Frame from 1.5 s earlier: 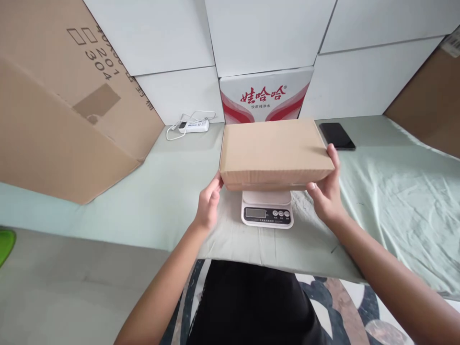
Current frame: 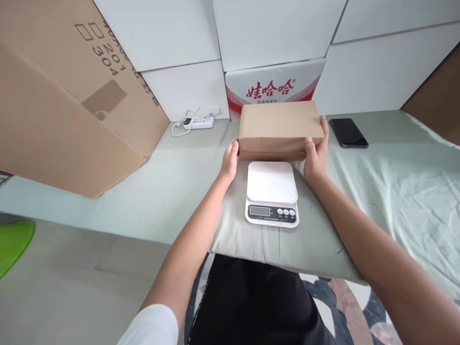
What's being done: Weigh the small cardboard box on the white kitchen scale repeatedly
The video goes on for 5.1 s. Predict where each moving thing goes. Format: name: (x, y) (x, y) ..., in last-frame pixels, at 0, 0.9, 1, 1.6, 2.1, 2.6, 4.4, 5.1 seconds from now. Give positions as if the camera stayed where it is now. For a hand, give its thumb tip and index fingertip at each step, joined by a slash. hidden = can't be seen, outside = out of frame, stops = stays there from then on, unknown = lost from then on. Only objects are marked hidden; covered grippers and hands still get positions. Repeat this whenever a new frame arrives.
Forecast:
small brown cardboard box: (280, 129) (277, 135) (277, 135) (290, 151) (287, 161) (287, 160) hidden (282, 126)
left hand: (234, 137)/(244, 137) (233, 142)/(243, 141) (235, 142)/(244, 141) (224, 181)/(233, 172) (226, 186)/(234, 177) (224, 179)/(238, 169) unknown

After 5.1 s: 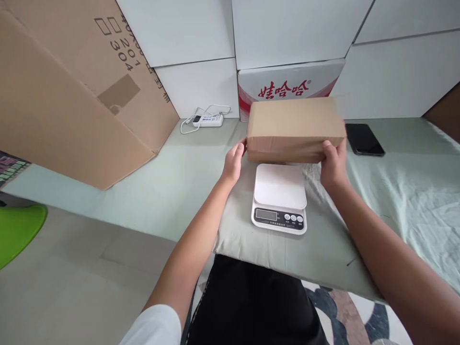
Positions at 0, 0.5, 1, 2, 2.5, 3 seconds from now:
small brown cardboard box: (295, 128) (303, 166) (302, 167) (290, 139) stops
left hand: (241, 141)/(253, 139) (232, 185)/(246, 170) (227, 180)/(244, 168) (248, 141)/(257, 142) (241, 139)/(244, 137) (245, 142)/(257, 143)
right hand: (321, 145)/(328, 123) (331, 202)/(362, 163) (339, 200)/(362, 159) (313, 148)/(330, 126) unknown

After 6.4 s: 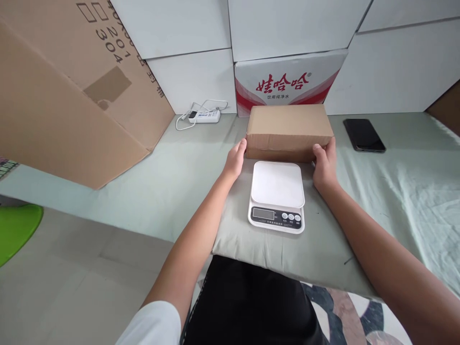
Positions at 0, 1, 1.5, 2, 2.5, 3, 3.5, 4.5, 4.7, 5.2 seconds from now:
small brown cardboard box: (289, 132) (301, 164) (301, 162) (294, 120) (288, 133) (288, 133) (288, 133) (297, 163) stops
left hand: (244, 136)/(255, 137) (237, 191)/(245, 169) (235, 187)/(246, 170) (239, 131)/(250, 131) (243, 139)/(251, 140) (219, 134)/(224, 130) (234, 137)/(243, 136) (234, 186)/(242, 176) (209, 179)/(214, 156) (192, 173)/(204, 153)
right hand: (312, 147)/(315, 129) (326, 208)/(368, 164) (335, 201)/(363, 158) (326, 142)/(347, 107) (313, 144)/(326, 122) (326, 142)/(340, 126) (317, 148)/(325, 125) (331, 197)/(362, 158) (378, 194)/(426, 153) (389, 187)/(400, 152)

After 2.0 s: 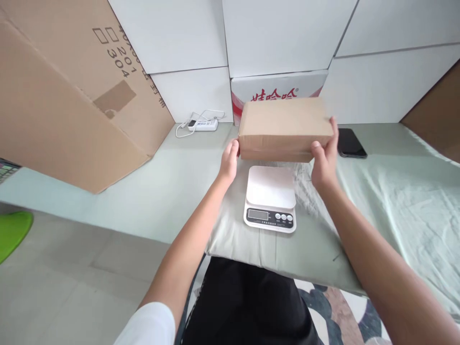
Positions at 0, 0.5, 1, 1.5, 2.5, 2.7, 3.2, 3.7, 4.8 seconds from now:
small brown cardboard box: (285, 128) (280, 140) (280, 140) (281, 140) (288, 167) (288, 167) (288, 167) (288, 166) (279, 140)
left hand: (235, 138)/(245, 138) (239, 145)/(246, 146) (217, 141)/(222, 137) (231, 143)/(239, 142) (231, 187)/(238, 178) (208, 181)/(212, 161) (192, 176)/(202, 157) (220, 184)/(235, 167) (202, 139)/(217, 134)
right hand: (312, 148)/(330, 118) (302, 150)/(314, 131) (314, 148)/(327, 134) (306, 154)/(313, 133) (318, 197)/(343, 162) (357, 193)/(393, 157) (365, 187)/(374, 156) (327, 195)/(337, 163) (347, 144)/(365, 131)

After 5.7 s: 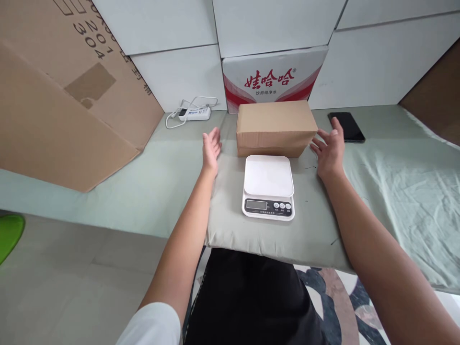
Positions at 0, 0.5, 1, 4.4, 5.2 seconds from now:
small brown cardboard box: (276, 127) (279, 118) (284, 147) (275, 126) (279, 116)
left hand: (200, 129)/(219, 126) (226, 133)/(239, 132) (219, 171)/(229, 158) (206, 127)/(221, 124) (227, 131)/(241, 127)
right hand: (329, 131)/(331, 119) (307, 138)/(321, 103) (315, 182)/(343, 139) unknown

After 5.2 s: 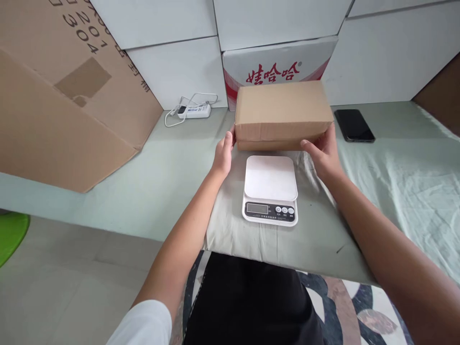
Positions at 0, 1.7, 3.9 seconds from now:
small brown cardboard box: (283, 115) (289, 156) (286, 113)
left hand: (226, 131)/(242, 126) (216, 185)/(234, 164) (233, 129)/(244, 124)

